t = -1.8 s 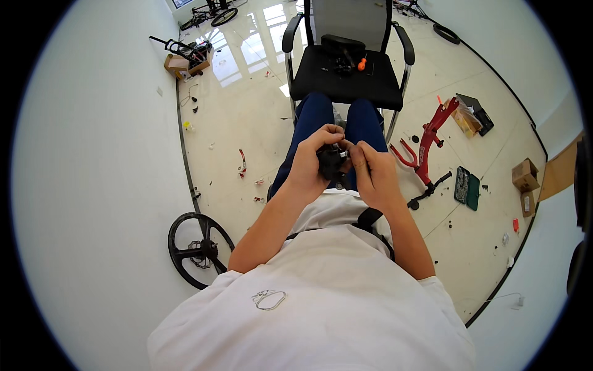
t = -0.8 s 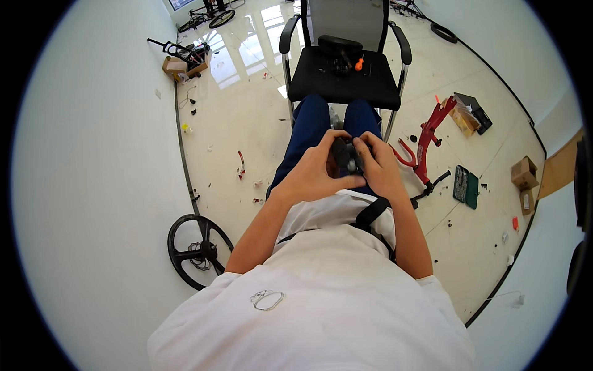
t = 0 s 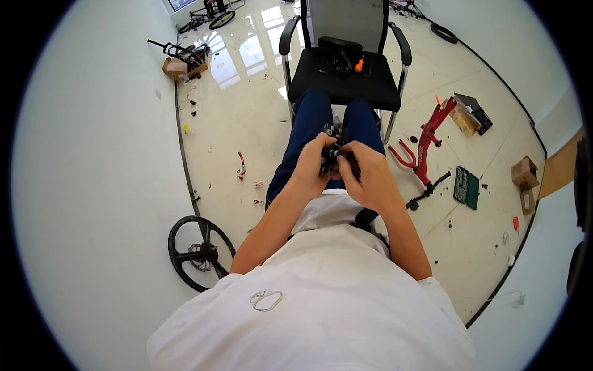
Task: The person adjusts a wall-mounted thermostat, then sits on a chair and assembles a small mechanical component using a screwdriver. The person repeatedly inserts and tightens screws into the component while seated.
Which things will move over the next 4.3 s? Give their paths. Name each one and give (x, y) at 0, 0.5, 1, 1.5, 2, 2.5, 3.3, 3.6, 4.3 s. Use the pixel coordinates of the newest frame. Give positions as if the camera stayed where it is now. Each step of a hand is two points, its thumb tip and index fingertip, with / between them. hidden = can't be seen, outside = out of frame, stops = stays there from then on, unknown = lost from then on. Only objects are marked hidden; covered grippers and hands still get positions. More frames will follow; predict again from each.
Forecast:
black bicycle brake caliper: (332, 156) (334, 147) (324, 137) (328, 139) (345, 197) (330, 202) (317, 157) (307, 146) (334, 151)
black hex key: (347, 155) (349, 148) (342, 155) (355, 174) (367, 193) (378, 210) (337, 149) (329, 146) (364, 150)
left hand: (329, 136)/(341, 145) (338, 125)/(338, 141) (332, 128)/(325, 135) (338, 134)/(328, 139) (336, 191)/(340, 185) (325, 203)/(340, 196) (329, 157)/(325, 158) (316, 143)/(311, 147) (322, 128)/(342, 144)
right hand: (342, 158)/(345, 152) (349, 153)/(354, 159) (347, 147)/(354, 167) (345, 149)/(345, 166) (343, 179)/(344, 198) (334, 193)/(348, 216) (348, 162)/(341, 129) (343, 160)/(341, 140) (364, 149)/(369, 150)

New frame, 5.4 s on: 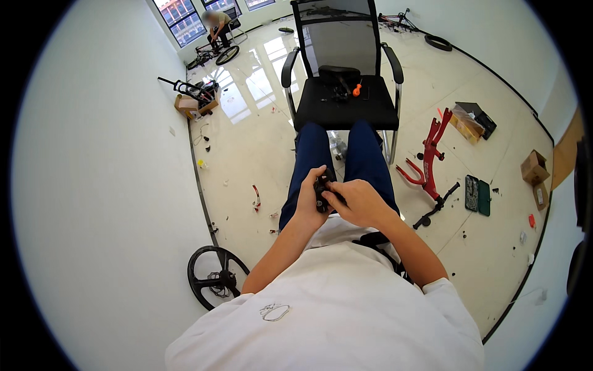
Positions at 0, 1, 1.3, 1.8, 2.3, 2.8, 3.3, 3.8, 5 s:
black bicycle brake caliper: (323, 192) (329, 192) (330, 191) (326, 188) (316, 189) (323, 182) (324, 181) (335, 186) (334, 192)
black hex key: (337, 196) (341, 194) (343, 193) (339, 190) (345, 187) (339, 193) (335, 182) (344, 187) (342, 189)
left hand: (322, 168)/(323, 181) (327, 169)/(331, 179) (328, 170)/(332, 180) (321, 164)/(324, 179) (316, 160)/(318, 181) (329, 161)/(329, 181) (328, 157)/(328, 178) (342, 165)/(339, 182) (339, 165)/(339, 184)
right hand: (328, 195)/(334, 197) (332, 193)/(338, 196) (334, 193)/(340, 195) (328, 190)/(334, 190) (336, 190)/(353, 190) (328, 194)/(333, 194) (337, 189)/(336, 197) (341, 193)/(338, 190) (340, 192)/(341, 193)

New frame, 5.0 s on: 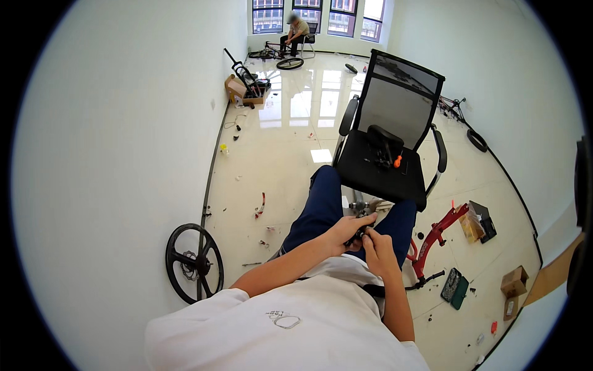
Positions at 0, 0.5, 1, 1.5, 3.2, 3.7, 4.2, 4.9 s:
black bicycle brake caliper: (359, 234) (359, 233) (366, 221) (359, 226) (357, 224) (358, 226) (358, 223) (357, 231)
black hex key: (367, 235) (370, 231) (372, 228) (375, 224) (374, 228) (374, 233) (370, 227) (366, 230)
left hand: (373, 214)/(365, 229) (371, 210)/(363, 231) (379, 203)/(369, 220) (374, 200)/(371, 219) (370, 201)/(363, 219) (372, 204)/(363, 220) (372, 200)/(363, 217) (367, 203)/(360, 221)
right hand: (365, 236)/(364, 238) (358, 239)/(371, 237) (365, 228)/(376, 230) (374, 227)/(386, 230) (368, 229)/(378, 236) (368, 235)/(378, 242) (373, 230)/(368, 234) (369, 231)/(367, 236)

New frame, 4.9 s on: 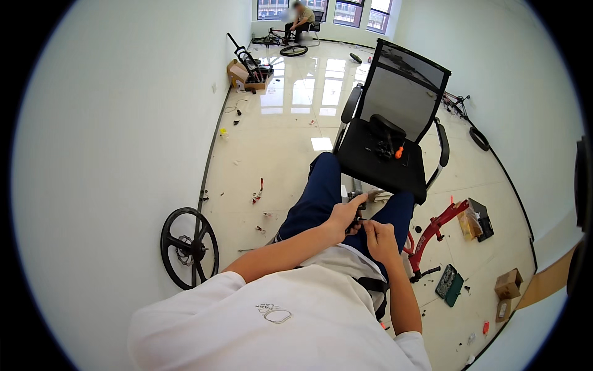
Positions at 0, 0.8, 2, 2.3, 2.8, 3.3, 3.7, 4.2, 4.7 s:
black bicycle brake caliper: (355, 221) (362, 221) (358, 219) (349, 203) (352, 215) (347, 207) (340, 206) (347, 217) (356, 234)
black hex key: (364, 221) (371, 226) (377, 227) (371, 210) (377, 217) (371, 206) (362, 212) (362, 224) (385, 207)
left hand: (366, 193)/(358, 210) (375, 199)/(368, 214) (376, 188)/(365, 210) (362, 177)/(354, 201) (364, 182)/(356, 210) (357, 178)/(351, 205) (348, 176)/(343, 202) (361, 188)/(352, 210) (372, 211)/(361, 233)
right hand: (366, 222)/(365, 227) (362, 222)/(367, 228) (372, 224)/(385, 230) (388, 204)/(384, 218) (412, 195)/(398, 220) (388, 190)/(382, 212) (365, 214)/(373, 226) (349, 226)/(369, 231) (374, 201)/(384, 207)

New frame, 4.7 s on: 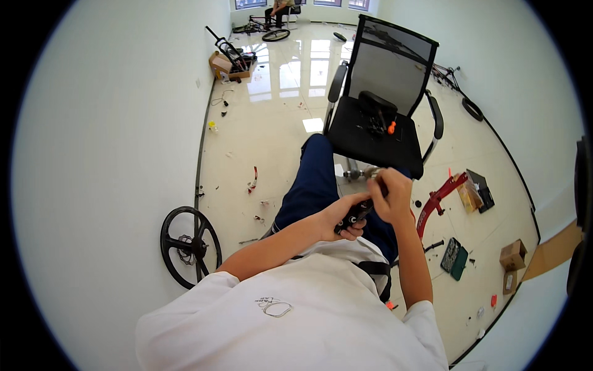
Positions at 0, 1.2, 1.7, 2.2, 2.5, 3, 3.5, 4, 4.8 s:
black bicycle brake caliper: (354, 216) (345, 213) (332, 198) (344, 214) (350, 208) (346, 205) (340, 196) (347, 201) (348, 200)
black hex key: (381, 186) hidden (370, 201) (375, 217) (378, 227) (361, 207) (394, 197) (376, 197) (368, 194)
left hand: (368, 191)/(359, 215) (359, 191)/(351, 209) (349, 171)/(334, 196) (365, 194)/(355, 216) (368, 182)/(358, 205) (351, 179)/(350, 194) (350, 173)/(344, 194) (355, 178)/(351, 197) (364, 181)/(359, 190)
right hand: (369, 181)/(380, 187) (306, 172)/(326, 185) (372, 205)/(377, 208) (353, 229)/(363, 230) (363, 224)/(371, 219) (355, 206)/(357, 210) (381, 195)/(386, 205) (377, 197)/(380, 202) (368, 197)/(364, 206)

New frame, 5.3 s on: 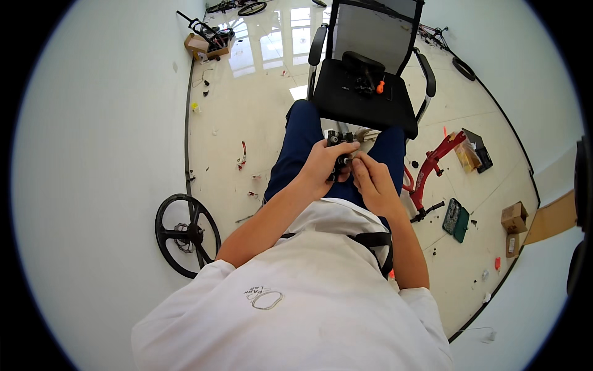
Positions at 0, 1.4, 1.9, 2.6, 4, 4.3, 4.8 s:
black bicycle brake caliper: (340, 158) (333, 162) (328, 161) (338, 158) (345, 173) (348, 167) (355, 181)
black hex key: (353, 159) (345, 167) (357, 165) (360, 165) (360, 175) (363, 159) hidden
left hand: (355, 144)/(350, 152) (339, 133)/(340, 154) (338, 130)/(339, 152) (358, 126)/(348, 146) (361, 141)/(349, 165) (365, 132)/(359, 155) (369, 151)/(364, 176)
right hand: (354, 163)/(350, 167) (342, 171)/(352, 174) (345, 165)/(359, 170) (356, 161)/(360, 166) (352, 178)/(373, 182) (363, 158)/(380, 166) (367, 146)/(375, 154)

